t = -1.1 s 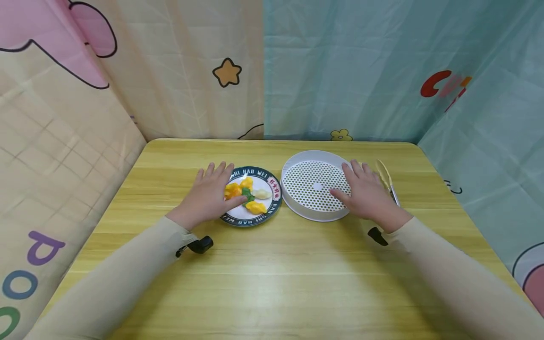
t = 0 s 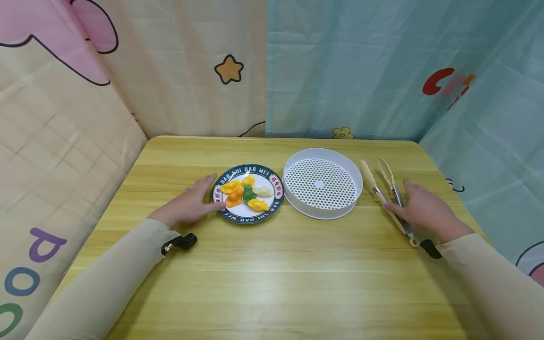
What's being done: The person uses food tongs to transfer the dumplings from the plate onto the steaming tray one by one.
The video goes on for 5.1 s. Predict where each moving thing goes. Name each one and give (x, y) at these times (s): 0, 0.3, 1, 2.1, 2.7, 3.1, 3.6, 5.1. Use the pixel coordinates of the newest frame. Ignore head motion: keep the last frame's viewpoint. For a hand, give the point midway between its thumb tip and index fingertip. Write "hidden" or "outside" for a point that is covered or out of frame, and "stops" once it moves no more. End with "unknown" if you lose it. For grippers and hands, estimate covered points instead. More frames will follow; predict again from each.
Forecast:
metal tongs with cream tips: (392, 202) (391, 202) (391, 187) (326, 183) (299, 203) (295, 205) (293, 205) (286, 204)
right hand: (395, 196) (394, 211) (399, 201) (337, 198) (312, 215) (312, 220) (311, 219) (307, 218)

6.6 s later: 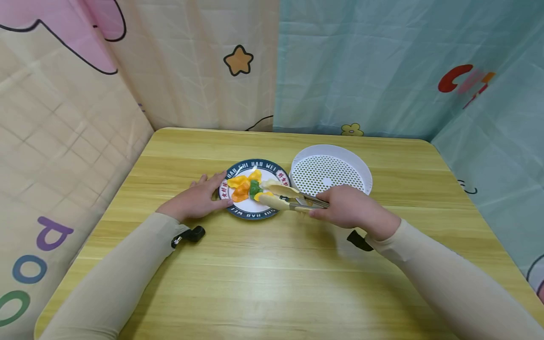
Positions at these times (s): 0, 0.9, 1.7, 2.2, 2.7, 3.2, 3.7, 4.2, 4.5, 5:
metal tongs with cream tips: (298, 201) (300, 200) (351, 176) (350, 176) (351, 176) (352, 177) (348, 179) (349, 177) (342, 174) (307, 185)
yellow dumpling: (264, 196) (266, 195) (323, 165) (323, 165) (324, 166) (324, 167) (317, 169) stops
right hand: (314, 216) (313, 212) (361, 183) (360, 185) (361, 187) (362, 191) (359, 186) (360, 188) (352, 179) (322, 192)

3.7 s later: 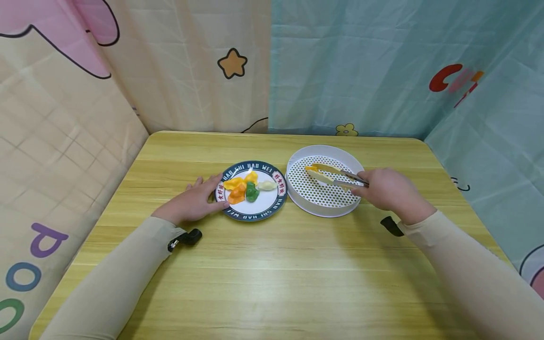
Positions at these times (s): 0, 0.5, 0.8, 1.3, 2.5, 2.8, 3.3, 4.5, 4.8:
metal tongs with cream tips: (343, 178) (344, 176) (337, 174) (303, 185) (300, 189) (304, 187) (298, 187) (297, 192) (296, 191)
right hand: (354, 186) (356, 187) (347, 179) (317, 192) (312, 200) stops

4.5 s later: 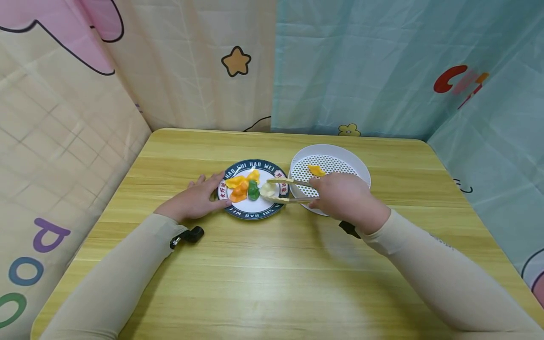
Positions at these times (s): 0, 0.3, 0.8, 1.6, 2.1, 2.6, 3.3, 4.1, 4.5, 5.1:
metal tongs with cream tips: (299, 192) (299, 191) (299, 189) (297, 187) (296, 185) (299, 183) (349, 182) (341, 179) (340, 179) (342, 172)
white dumpling: (269, 191) (269, 191) (270, 189) (269, 187) (269, 185) (270, 182) (316, 180) (311, 181) stops
right hand: (309, 200) (312, 200) (312, 197) (310, 195) (311, 193) (316, 190) (365, 195) (354, 190) (353, 189) (355, 185)

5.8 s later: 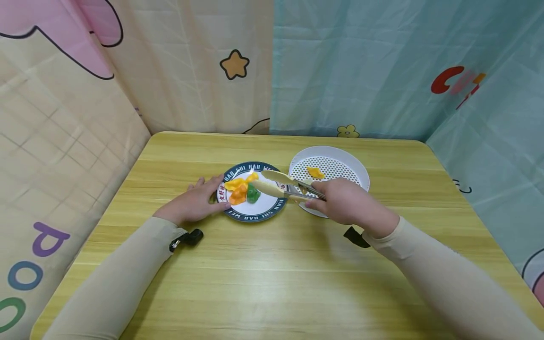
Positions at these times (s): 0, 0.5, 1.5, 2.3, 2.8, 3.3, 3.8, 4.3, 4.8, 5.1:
metal tongs with cream tips: (294, 189) (289, 196) (282, 198) (282, 197) (280, 199) (292, 191) (355, 168) (364, 174) stops
green dumpling: (252, 195) (252, 195) (252, 195) (252, 195) (249, 192) (262, 184) (328, 158) (338, 168) stops
right hand: (309, 203) (300, 211) (293, 212) (293, 209) (288, 207) (308, 203) (369, 182) (378, 189) stops

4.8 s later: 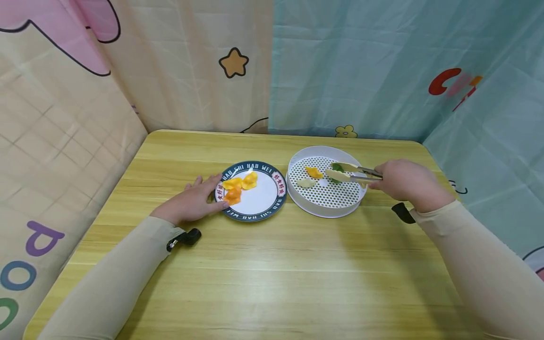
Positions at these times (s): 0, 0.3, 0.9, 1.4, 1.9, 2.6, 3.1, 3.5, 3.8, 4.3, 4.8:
metal tongs with cream tips: (360, 175) (361, 174) (359, 175) (361, 168) (312, 176) (287, 182) (285, 180) (284, 179) (283, 178) stops
right hand: (376, 190) (376, 188) (373, 189) (373, 181) (326, 186) (303, 189) (298, 184) (296, 183) stops

